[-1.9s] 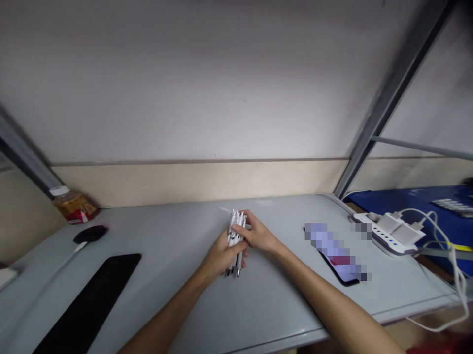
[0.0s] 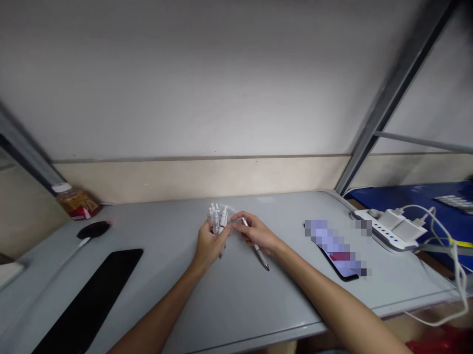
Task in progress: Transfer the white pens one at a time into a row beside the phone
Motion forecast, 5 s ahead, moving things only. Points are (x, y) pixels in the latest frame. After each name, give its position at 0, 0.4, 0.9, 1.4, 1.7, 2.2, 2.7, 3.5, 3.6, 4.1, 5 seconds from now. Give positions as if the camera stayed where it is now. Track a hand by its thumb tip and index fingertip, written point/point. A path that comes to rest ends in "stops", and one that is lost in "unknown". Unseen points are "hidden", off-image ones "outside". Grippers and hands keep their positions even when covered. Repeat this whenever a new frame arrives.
bunch of white pens: (218, 228) (224, 237) (223, 239) stops
left hand: (231, 224)/(226, 228) (236, 231)/(236, 237) (220, 226)/(217, 217) (227, 230)/(227, 220) (225, 228)/(226, 217) (219, 229)/(226, 221) (221, 232)/(228, 220) (226, 233)/(230, 221) (227, 233)/(230, 222) (225, 234)/(229, 218) (217, 232)/(225, 217)
right hand: (234, 225)/(232, 222) (233, 227)/(231, 230) (235, 234)/(231, 227) (232, 243)/(225, 233) (233, 242)/(228, 228) (235, 239)/(231, 228) (235, 240)/(231, 230) (235, 239)/(232, 232) (234, 239)/(232, 232) (234, 240)/(232, 224) (234, 244)/(228, 223)

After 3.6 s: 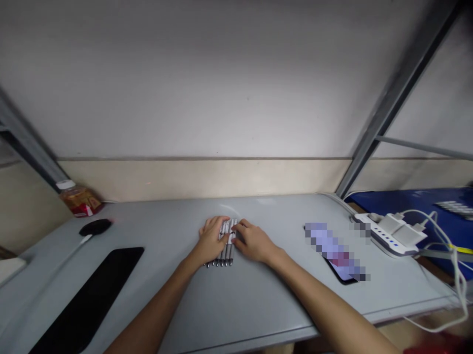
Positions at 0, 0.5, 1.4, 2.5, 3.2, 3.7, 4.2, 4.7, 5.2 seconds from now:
white pen with grey grip: hidden hidden hidden (250, 229) (242, 229) (240, 229) (242, 234) stops
left hand: (227, 234)/(231, 222) (225, 234)/(229, 219) (218, 232)/(226, 217) (247, 240)/(247, 234) (234, 231)/(238, 234) (226, 230)/(230, 238) (238, 236)/(242, 238) (237, 233)/(240, 239) (240, 236)/(241, 240)
right hand: (235, 240)/(233, 232) (235, 240)/(233, 225) (234, 245)/(228, 223) (254, 209)/(257, 203) (253, 227)/(252, 241) (249, 231)/(246, 232) (248, 238)/(243, 233) (246, 234)/(245, 236) (252, 235)/(246, 234)

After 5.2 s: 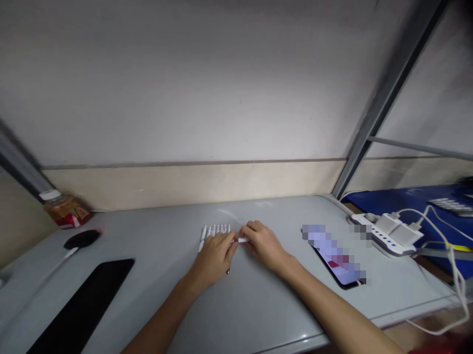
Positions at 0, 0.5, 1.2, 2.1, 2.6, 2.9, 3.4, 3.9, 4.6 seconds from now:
white pen with grey grip: (240, 240) (245, 227) (242, 232) (238, 235) (239, 235) (239, 235) (237, 237) (240, 241) (246, 243)
left hand: (236, 243)/(238, 247) (230, 235)/(238, 232) (231, 237)/(238, 235) (229, 233)/(230, 240) (228, 233)/(230, 235) (228, 232)/(231, 234) (232, 238)/(235, 242) (236, 245)/(236, 250) (231, 242)/(234, 246)
right hand: (249, 241)/(242, 240) (251, 228)/(251, 229) (248, 235)/(242, 233) (243, 236)/(240, 237) (245, 235)/(241, 236) (244, 236)/(241, 237) (243, 238)/(240, 240) (243, 240)/(245, 251) (246, 240)/(245, 244)

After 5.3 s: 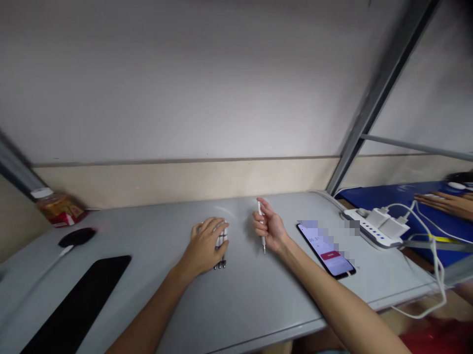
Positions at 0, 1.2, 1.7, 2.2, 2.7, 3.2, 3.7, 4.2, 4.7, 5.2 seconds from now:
white pen with grey grip: (262, 227) (263, 225) (264, 226) (262, 225) (264, 242) (267, 241) stops
white pen with grey grip: hidden hidden (224, 246) (226, 246) (225, 247) (227, 233) (229, 226) stops
left hand: (224, 240)/(231, 226) (220, 246)/(227, 231) (224, 246)/(229, 229) (227, 247)/(223, 244) (226, 248)/(221, 253) (226, 235)/(222, 241) (226, 232)/(223, 234) (228, 232)/(229, 235) (219, 233)/(222, 240) (223, 230)/(224, 237)
right hand: (260, 207)/(260, 202) (261, 205)/(259, 200) (261, 205)/(259, 200) (260, 205)/(258, 204) (252, 225)/(252, 224) (262, 221)/(262, 223) (260, 218)/(258, 215) (244, 225)/(243, 231) (244, 223)/(249, 238) (245, 224)/(245, 229)

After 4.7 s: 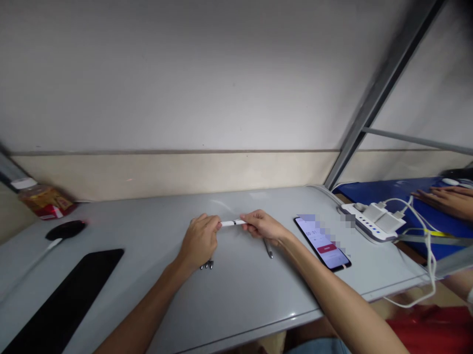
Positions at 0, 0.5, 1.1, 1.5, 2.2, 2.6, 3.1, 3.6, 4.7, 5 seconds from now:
white pen with grey grip: (228, 223) (228, 221) (229, 222) (231, 224) (235, 215) (232, 218) (231, 223) (231, 223) (230, 223) (228, 226)
left hand: (215, 226)/(218, 234) (219, 223)/(220, 231) (224, 226)/(225, 228) (223, 226)/(223, 232) (219, 223)/(224, 223) (221, 225)/(224, 227) (224, 228)/(226, 231) (223, 224)/(226, 224) (221, 224)/(222, 222) (220, 229)/(221, 238)
right hand: (241, 216)/(246, 231) (242, 217)/(241, 222) (242, 221)/(240, 222) (242, 223)/(239, 224) (255, 211)/(248, 210) (245, 219)/(237, 216) (240, 224)/(235, 224) (241, 220)/(236, 222) (239, 221)/(236, 219) (238, 225)/(235, 227)

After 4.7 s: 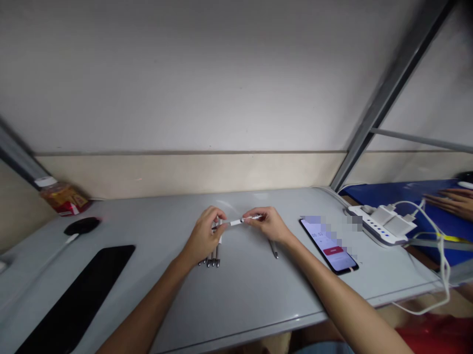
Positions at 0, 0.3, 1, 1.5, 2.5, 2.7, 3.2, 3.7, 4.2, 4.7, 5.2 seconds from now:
white pen with grey grip: (236, 222) (234, 226) (263, 214) (266, 214) (264, 215) (265, 215) (265, 216) (265, 216) (267, 216) (273, 212) (279, 226)
left hand: (228, 224)/(228, 221) (226, 228)/(227, 237) (225, 222)/(226, 222) (219, 225)/(219, 217) (222, 230)/(221, 221) stops
right hand: (245, 220)/(242, 219) (244, 225)/(241, 226) (261, 202)/(256, 203) (265, 200)/(261, 188) (262, 201)/(257, 191) (262, 201)/(258, 191) (262, 201)/(258, 192) (262, 201)/(259, 192) (264, 200)/(262, 192) (269, 196)/(266, 195) (273, 210)/(272, 205)

